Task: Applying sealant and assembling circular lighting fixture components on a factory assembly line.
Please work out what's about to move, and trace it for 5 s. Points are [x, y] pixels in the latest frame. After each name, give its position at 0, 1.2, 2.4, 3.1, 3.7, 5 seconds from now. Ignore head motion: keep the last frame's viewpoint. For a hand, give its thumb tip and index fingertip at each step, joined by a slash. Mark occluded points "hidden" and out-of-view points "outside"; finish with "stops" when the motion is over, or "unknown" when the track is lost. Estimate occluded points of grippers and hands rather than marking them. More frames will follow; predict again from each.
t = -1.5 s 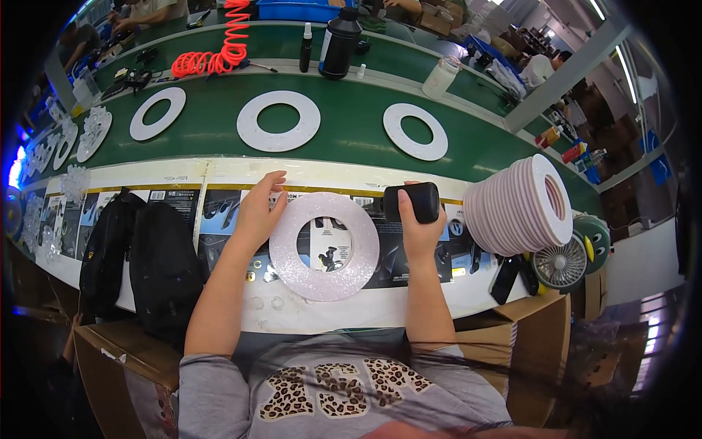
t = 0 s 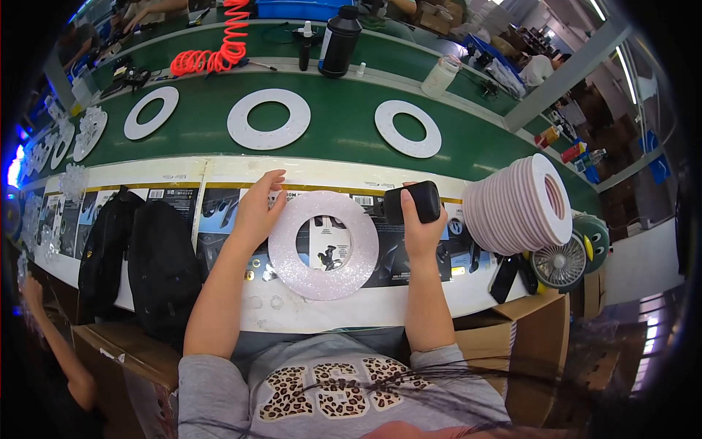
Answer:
black sealant bottle: [411, 203] hidden [411, 241] [405, 238] [407, 237] [421, 245]

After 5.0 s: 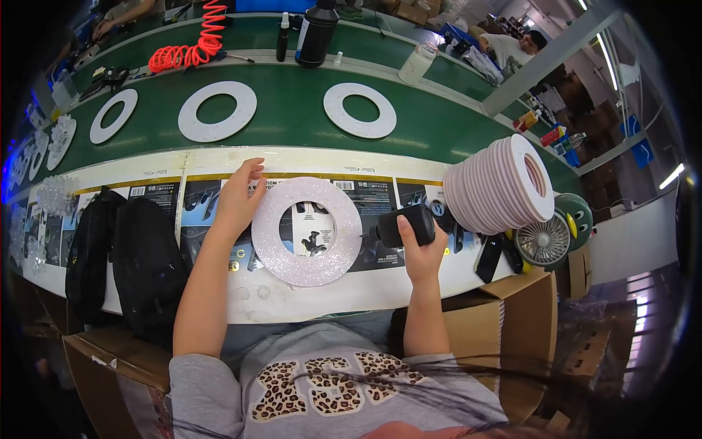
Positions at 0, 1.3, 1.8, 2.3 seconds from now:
black sealant bottle: [405, 226] [397, 251] [405, 251] [390, 249]
right hand: [402, 217]/[403, 219] [390, 245]/[394, 243] [396, 245]/[402, 242] [389, 243]/[390, 242]

